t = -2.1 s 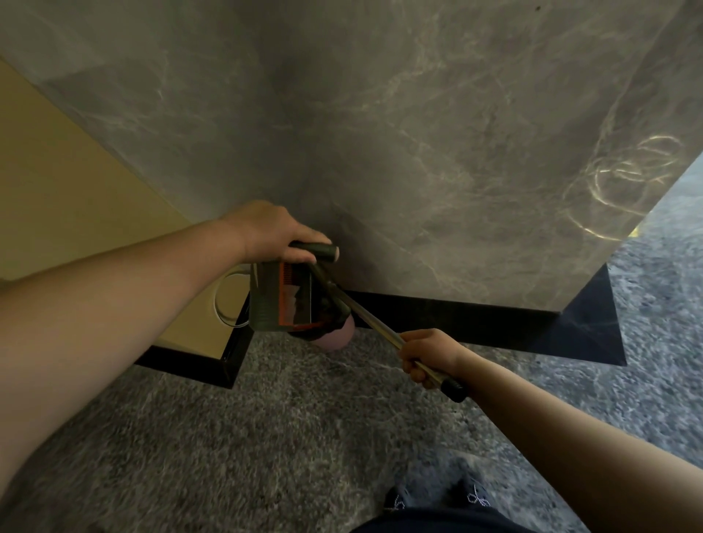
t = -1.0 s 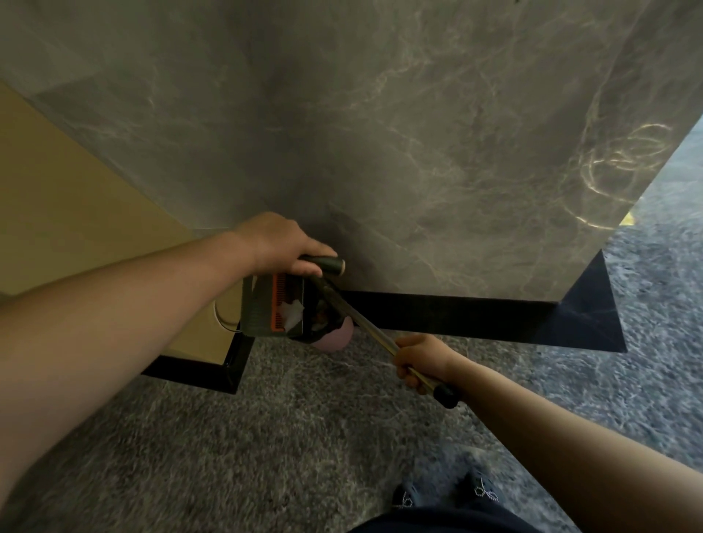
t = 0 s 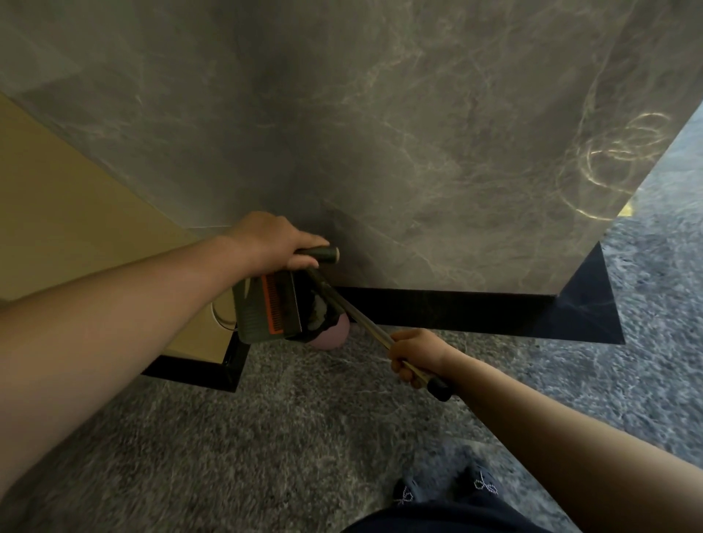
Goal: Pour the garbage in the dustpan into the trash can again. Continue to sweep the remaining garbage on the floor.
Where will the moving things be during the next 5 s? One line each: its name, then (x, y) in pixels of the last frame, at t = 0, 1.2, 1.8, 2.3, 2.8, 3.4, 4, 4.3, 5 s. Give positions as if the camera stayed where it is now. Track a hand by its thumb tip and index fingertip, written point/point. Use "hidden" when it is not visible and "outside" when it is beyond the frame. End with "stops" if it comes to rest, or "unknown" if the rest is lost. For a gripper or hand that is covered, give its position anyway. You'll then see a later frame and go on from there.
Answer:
green dustpan with orange comb: (270, 304) outside outside outside outside hidden hidden hidden hidden
broom with metal handle: (362, 321) (242, 412) outside outside outside outside hidden hidden hidden
left hand: (319, 255)/(331, 231) (38, 442)/(31, 396) outside outside unknown
right hand: (395, 357)/(389, 357) (315, 462)/(310, 458) outside outside outside outside unknown

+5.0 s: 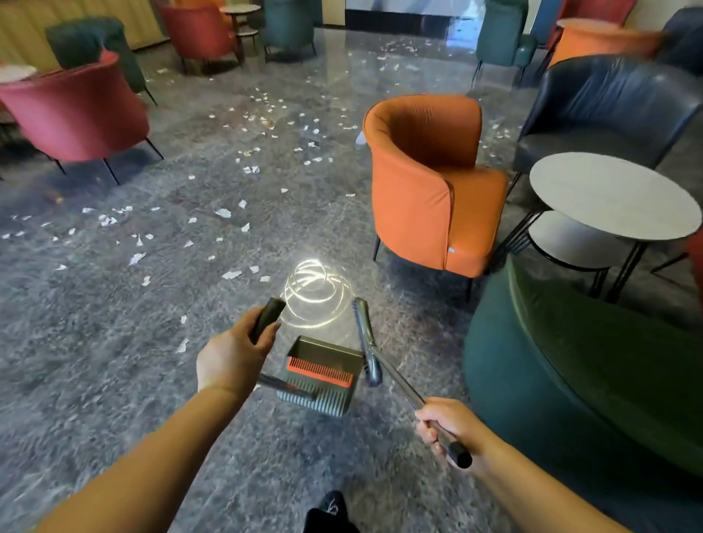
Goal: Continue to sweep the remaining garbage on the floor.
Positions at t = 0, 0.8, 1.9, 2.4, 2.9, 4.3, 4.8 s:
green dustpan with orange comb: (319, 376) (305, 224) (307, 189) (310, 184) (308, 185) (291, 192) (255, 226)
broom with metal handle: (394, 374) (357, 226) (341, 194) (346, 188) (344, 202) (334, 198) (295, 225)
left hand: (275, 320)/(266, 306) (280, 201)/(272, 196) (302, 166)/(298, 166) (299, 167)/(296, 167) (298, 166)/(294, 166) (265, 181)/(259, 179) (222, 220)/(212, 220)
right hand: (417, 419)/(422, 416) (375, 249)/(374, 247) (357, 205)/(356, 201) (363, 199)/(362, 196) (363, 205)/(364, 215) (359, 200)/(353, 204) (326, 223)/(322, 231)

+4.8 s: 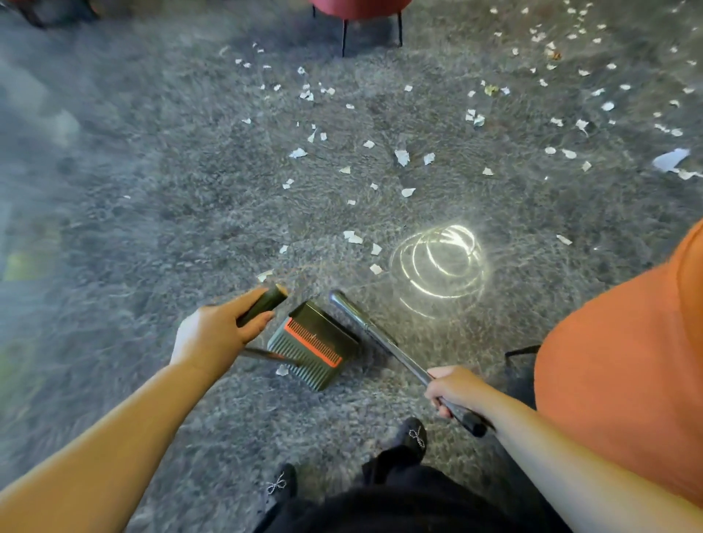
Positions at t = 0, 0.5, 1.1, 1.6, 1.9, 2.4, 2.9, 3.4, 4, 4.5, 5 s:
green dustpan with orange comb: (312, 345) (159, 429) (119, 457) (69, 462) (34, 464) (29, 459) (23, 442) (76, 330) (102, 239) (91, 218) (79, 221)
broom with metal handle: (392, 348) (294, 405) (246, 423) (178, 458) (163, 464) (151, 467) (164, 440) (204, 327) (219, 238) (194, 245) (160, 241)
white paper scrap: (282, 370) (282, 370) (282, 370) (282, 370) (259, 376) (196, 390) (42, 426) (91, 317) (115, 230) (102, 211) (88, 218)
left hand: (270, 310)/(267, 289) (125, 374)/(131, 347) (91, 409)/(101, 383) (54, 413)/(71, 383) (16, 416)/(38, 387) (10, 396)/(30, 368) outside (33, 290)/(41, 273) (90, 193)/(97, 186) (99, 168)/(109, 163) (86, 173)/(99, 168)
right hand: (433, 400)/(421, 392) (310, 462)/(317, 446) (262, 477)/(259, 469) (187, 522)/(204, 491) outside/(201, 490) (164, 529)/(166, 519) (160, 512)/(192, 473) (204, 376)/(226, 353) (216, 267)/(236, 259) (195, 274)/(212, 271) (156, 271)/(181, 266)

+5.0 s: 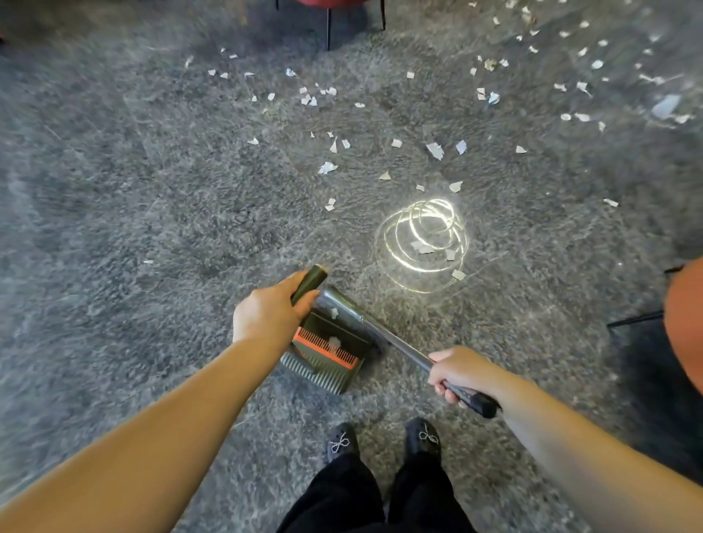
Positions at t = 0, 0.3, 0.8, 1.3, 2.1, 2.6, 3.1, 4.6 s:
green dustpan with orange comb: (324, 351) (324, 352) (326, 352) (376, 290) (455, 194) (431, 166) (412, 145) (406, 150)
broom with metal handle: (393, 340) (398, 331) (406, 356) (470, 311) (549, 230) (475, 205) (446, 194) (472, 208)
white paper scrap: (334, 343) (335, 343) (334, 341) (364, 293) (408, 247) (400, 238) hidden hidden
left hand: (314, 286)/(308, 272) (310, 288)/(305, 274) (305, 295)/(302, 282) (354, 249)/(349, 231) (443, 144)/(439, 135) (427, 116)/(432, 108) (420, 104)/(428, 96) (427, 105)/(433, 100)
right hand: (437, 383)/(429, 362) (434, 372)/(428, 350) (461, 402)/(449, 372) (496, 368)/(498, 344) (559, 267)/(559, 264) (488, 232)/(484, 238) (463, 221)/(458, 221) (473, 236)/(467, 241)

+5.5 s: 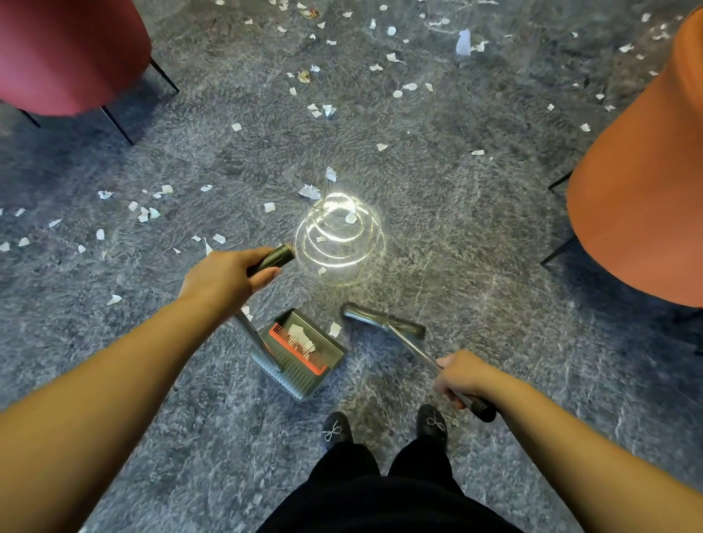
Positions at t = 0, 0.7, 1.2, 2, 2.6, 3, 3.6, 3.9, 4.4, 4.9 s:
green dustpan with orange comb: (298, 353) (274, 366) (254, 378) (242, 388) (235, 392) (230, 397) (205, 388) (173, 369) (145, 330) (134, 331)
broom with metal handle: (406, 343) (368, 379) (384, 355) (354, 386) (369, 375) (338, 394) (322, 359) (295, 329) (242, 268) (231, 301)
white paper scrap: (335, 329) (335, 329) (335, 329) (335, 329) (335, 329) (204, 398) hidden hidden hidden hidden
left hand: (275, 266)/(277, 245) (250, 291)/(248, 270) (225, 296)/(224, 275) (204, 312)/(199, 296) (207, 317)/(204, 295) (197, 329)/(194, 306) (141, 332)/(137, 315) (109, 325)/(104, 311) (91, 292)/(79, 282) (67, 295)/(57, 290)
right hand: (446, 393)/(437, 378) (418, 418)/(404, 393) (431, 410)/(415, 387) (404, 421)/(390, 394) (414, 417)/(409, 409) (394, 424)/(373, 397) (371, 397)/(358, 368) (336, 362)/(327, 336) (283, 280)/(274, 269) (272, 296)/(273, 294)

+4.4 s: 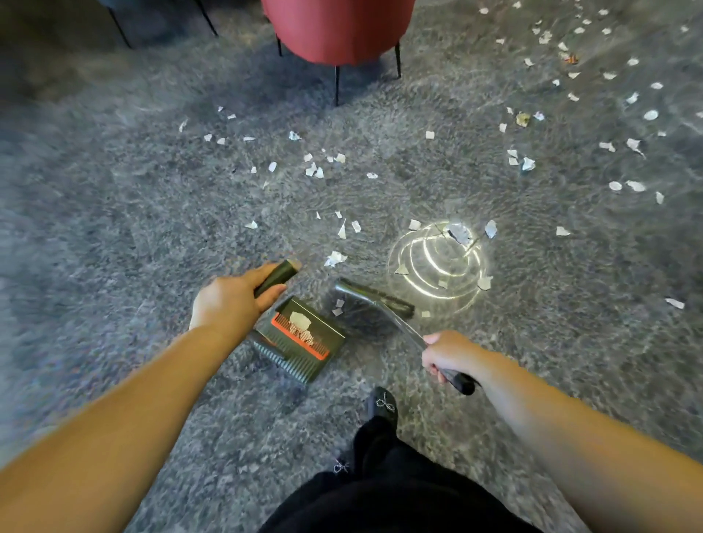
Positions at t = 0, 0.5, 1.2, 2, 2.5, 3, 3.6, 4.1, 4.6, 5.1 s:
green dustpan with orange comb: (299, 339) (289, 330) (276, 332) (268, 282) (283, 214) (275, 196) (267, 205) (265, 208) (258, 207) (251, 209)
broom with metal handle: (398, 320) (368, 342) (363, 337) (372, 285) (378, 192) (347, 186) (322, 227) (340, 218) (332, 238) (336, 230)
left hand: (283, 281)/(276, 261) (263, 269)/(256, 253) (259, 272)/(254, 253) (237, 240)/(234, 226) (259, 159)/(256, 152) (262, 148)/(259, 140) (258, 155)/(256, 147) (255, 161)/(252, 156) (254, 151)/(254, 143) (245, 154)/(248, 146)
right hand: (433, 365)/(422, 337) (413, 373)/(407, 360) (410, 367)/(395, 345) (399, 324)/(400, 300) (401, 222)/(398, 226) (372, 203)/(372, 210) (351, 242)/(351, 244) (361, 246)/(359, 243) (362, 258)/(358, 250) (359, 253)/(360, 242)

